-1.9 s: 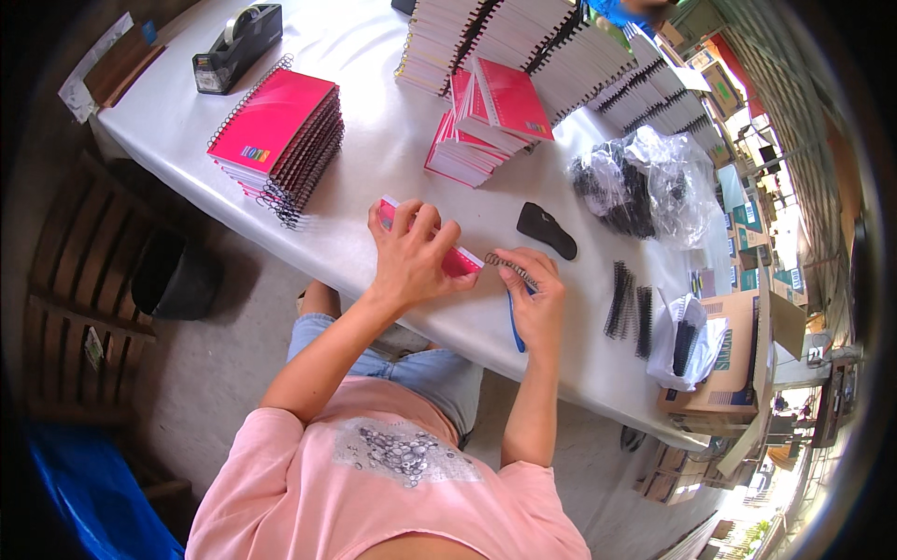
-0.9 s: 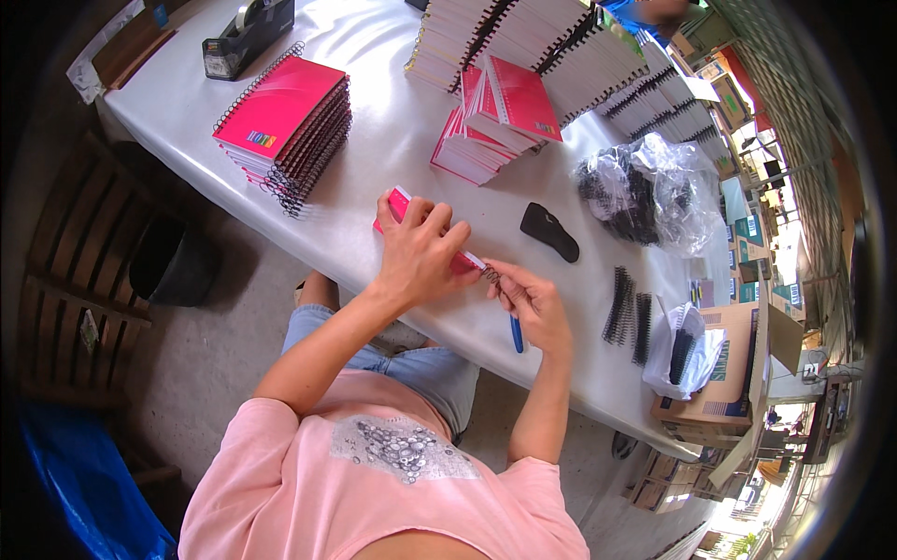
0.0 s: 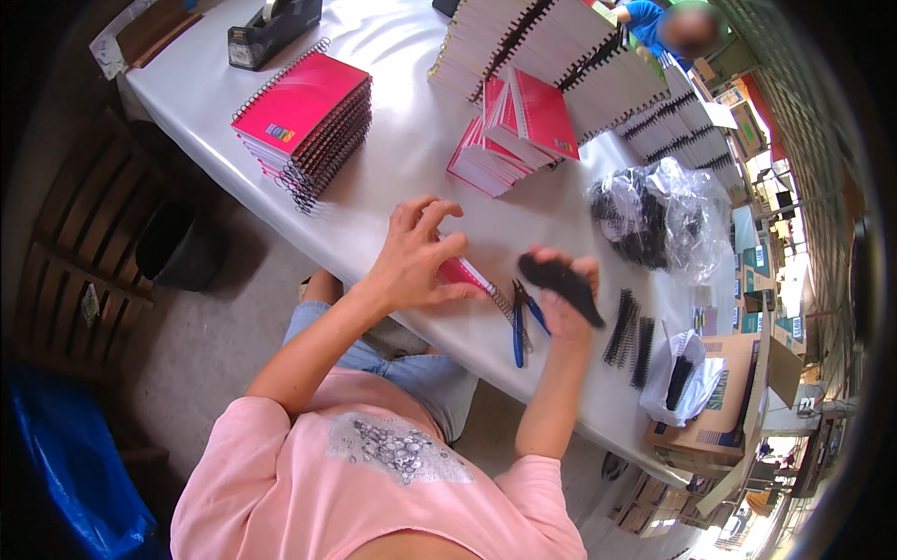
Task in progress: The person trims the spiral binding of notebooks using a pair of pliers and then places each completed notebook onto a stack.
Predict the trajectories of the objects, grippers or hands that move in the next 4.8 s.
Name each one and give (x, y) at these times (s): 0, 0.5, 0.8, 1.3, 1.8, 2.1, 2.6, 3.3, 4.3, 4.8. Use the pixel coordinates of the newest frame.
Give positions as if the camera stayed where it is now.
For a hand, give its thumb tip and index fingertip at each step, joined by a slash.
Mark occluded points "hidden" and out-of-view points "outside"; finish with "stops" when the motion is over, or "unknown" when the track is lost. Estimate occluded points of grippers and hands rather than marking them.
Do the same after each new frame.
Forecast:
blue-handled pliers: (523, 314) (523, 314) (523, 314) (523, 314) (523, 314) (523, 309) (442, 282) (536, 314) stops
black rubber pad: (562, 287) (520, 310) (490, 263) (486, 220) (575, 249) stops
pink notebook: (448, 262) (453, 255) (450, 256) (457, 257) (447, 247) (445, 234) (441, 212) (428, 206) (295, 98) (306, 96)
pink notebook: (544, 113) (544, 113) (544, 113) (544, 113) (544, 113) (544, 113) (544, 113) (544, 113) (544, 113) (569, 118)
black spiral coil: (499, 300) (489, 297) (483, 290) (473, 261) (465, 245) (461, 230) (461, 210) (453, 176) (283, 87) (281, 68)
left hand: (479, 292)/(453, 252) (474, 285)/(453, 244) (466, 284)/(446, 227) (463, 280)/(434, 195) (438, 232)/(421, 191) (439, 234)/(391, 164) (421, 235)/(373, 165) (378, 206)/(350, 164) (261, 115)/(254, 95) (233, 119)/(196, 98)
right hand: (550, 284)/(548, 274) (510, 287)/(502, 263) (513, 267)/(495, 240) (484, 245)/(465, 216) (545, 295)/(576, 269) (500, 327)/(532, 299) (438, 300)/(449, 261) (490, 262)/(521, 222) (390, 38)/outside (564, 140)/(578, 145)

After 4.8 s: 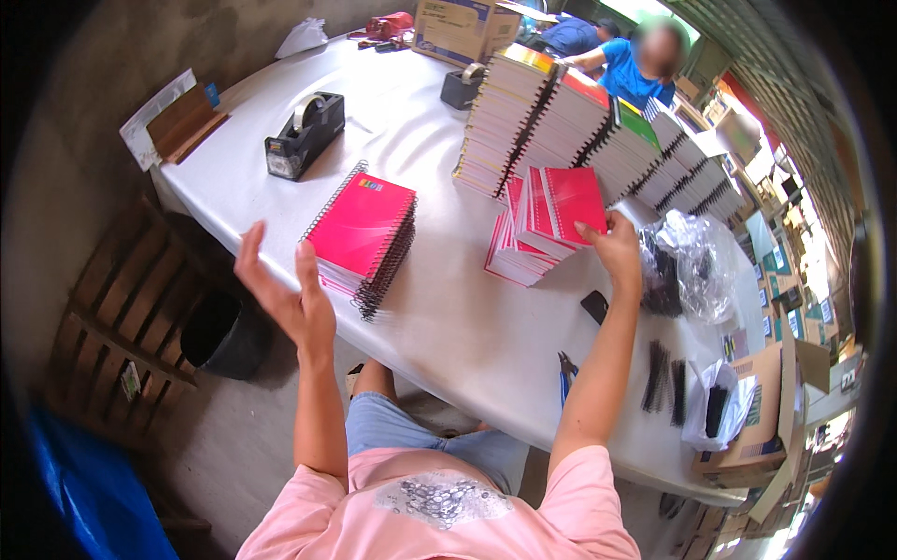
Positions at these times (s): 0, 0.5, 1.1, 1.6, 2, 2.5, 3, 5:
black rubber pad: (596, 305) (596, 305) (596, 305) (596, 305) (596, 305) (596, 305) (595, 351) (523, 330)
pink notebook: (575, 204) (496, 327) (478, 348) (480, 342) (486, 340) (486, 340) (490, 351) (501, 356)
black spiral coil: hidden hidden (671, 351) (563, 365) (555, 374) (541, 384) (545, 391) (511, 359)
left hand: (297, 248)/(259, 227) (480, 321)/(488, 301) (512, 367)/(492, 347) (514, 366)/(499, 341) (524, 365)/(505, 346) (525, 375)/(501, 345) (517, 380)/(494, 350) (508, 376)/(472, 301)
right hand: (573, 223)/(586, 223) (595, 349)/(621, 321) (671, 364)/(679, 339) (566, 366)/(565, 347) (547, 377)/(545, 363) (544, 374)/(537, 355) (577, 365)/(575, 346) (515, 336)/(505, 314)

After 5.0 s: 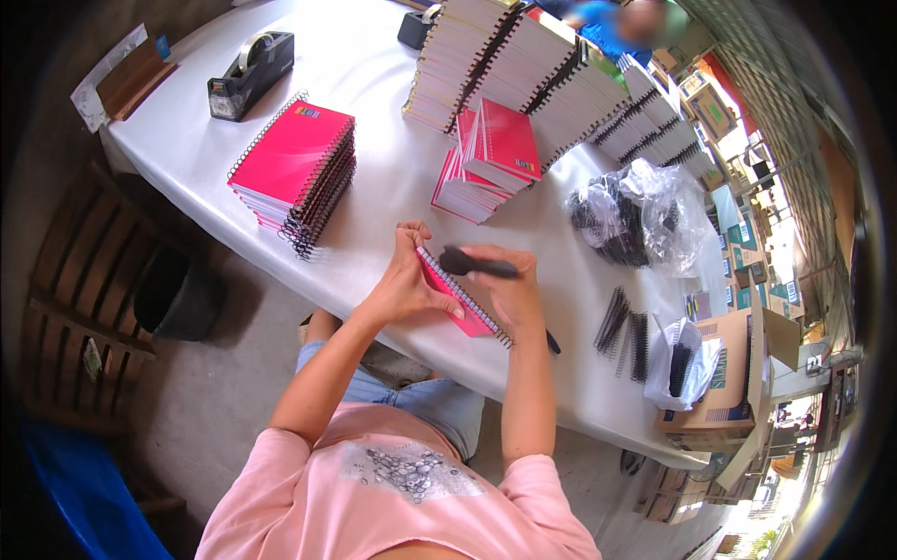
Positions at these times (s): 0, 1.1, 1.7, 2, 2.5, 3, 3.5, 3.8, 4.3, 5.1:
blue-handled pliers: (551, 340) (460, 308) (503, 320) (525, 349) stops
black rubber pad: (476, 265) (547, 268) stops
pink notebook: (454, 295) (447, 246) (441, 249) (468, 274) (297, 150) (287, 147) stops
pink notebook: (509, 137) (509, 137) (509, 137) (509, 137) (509, 137) (509, 137) (535, 121) (483, 231) (452, 287) (441, 285)
black spiral coil: (465, 298) (461, 246) (456, 225) (490, 249) (275, 128) (265, 131) hidden hidden hidden hidden
black spiral coil: hidden hidden hidden hidden hidden hidden hidden hidden (629, 294) (514, 308)
left hand: (462, 317)/(423, 236) (424, 269)/(398, 231) (400, 242)/(345, 197) (392, 255)/(361, 196) (257, 173)/(249, 151) (206, 171)/(227, 142) (431, 214)/(383, 151) (448, 237)/(448, 217) (485, 308)/(457, 280) (479, 308)/(463, 286)
right hand: (468, 272)/(457, 247) (448, 326)/(455, 291) (491, 336)/(507, 306) (489, 285)/(521, 242) (330, 116)/(344, 102) (337, 107)/(352, 89) (547, 141)/(563, 145) (534, 273)/(547, 254) (626, 317)/(635, 298) (514, 309)/(510, 296)

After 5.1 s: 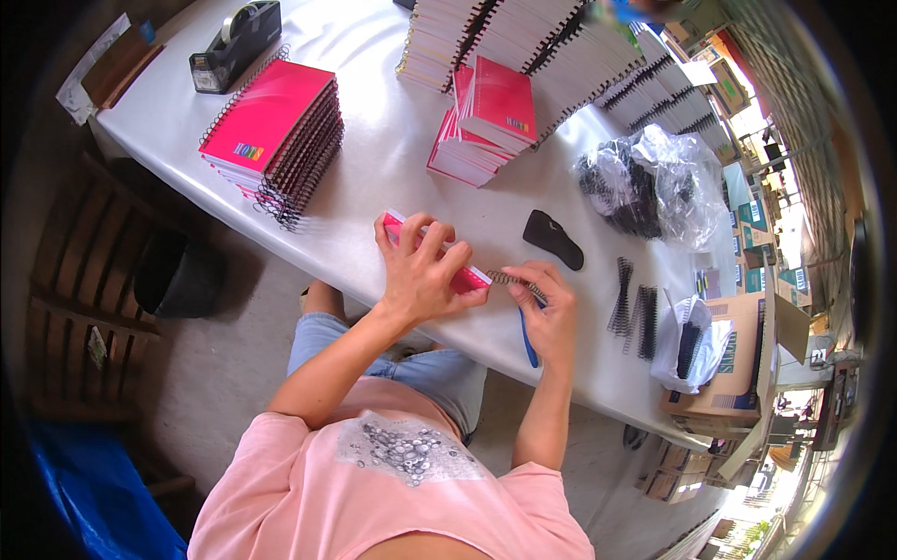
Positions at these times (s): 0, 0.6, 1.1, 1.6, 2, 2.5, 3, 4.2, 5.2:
blue-handled pliers: (528, 333) (528, 333) (528, 333) (528, 333) (528, 333) (528, 333) (528, 333) (466, 284) hidden
black rubber pad: (554, 239) (554, 239) (497, 306) (495, 271) (483, 266) (461, 229) (545, 226) stops
pink notebook: (437, 256) (443, 255) (430, 252) (441, 259) (452, 257) (456, 258) (448, 247) (440, 209) (386, 38)
black spiral coil: (516, 283) (506, 311) (498, 327) (497, 305) (489, 285) (469, 258) (466, 237) (455, 201) (382, 83)
left hand: (478, 281)/(460, 258) (479, 295)/(459, 253) (470, 293)/(447, 257) (469, 297)/(446, 260) (467, 283)/(437, 238) (466, 280)/(421, 203) (435, 232)/(411, 198) (421, 220)/(348, 163) (193, 146)/(188, 120)
right hand: (516, 283)/(512, 270) (507, 293)/(503, 256) (531, 305)/(514, 291) (503, 268)/(492, 257) (492, 265)/(476, 250) (489, 231)/(469, 215) (556, 270)/(569, 240) (465, 307)/(466, 268) (340, 7)/outside

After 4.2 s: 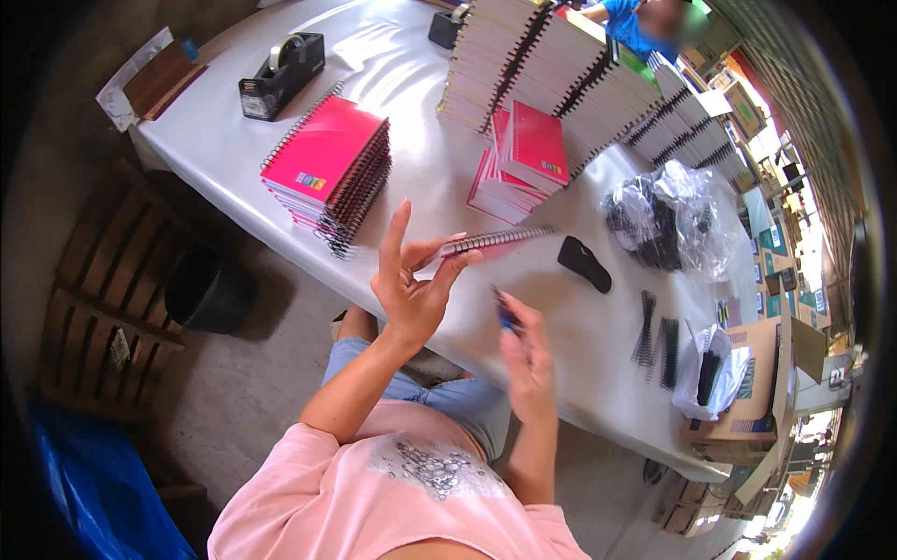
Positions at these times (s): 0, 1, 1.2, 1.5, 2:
pink notebook: (484, 245) (440, 84) (329, 143) (345, 150) (331, 134)
pink notebook: (538, 143) (538, 143) (538, 143) (538, 143) (569, 135)
black spiral coil: (498, 238) (433, 126) (382, 122) (315, 122) (303, 115)
left hand: (467, 254)/(404, 199) (259, 170)/(251, 143) (264, 171)/(273, 147) (320, 164)/(290, 137) (271, 171)/(190, 158)
right hand: (504, 335)/(505, 300) (398, 52)/(381, 30) (302, 166)/(246, 134) (563, 110)/(587, 73) (567, 153)/(585, 153)

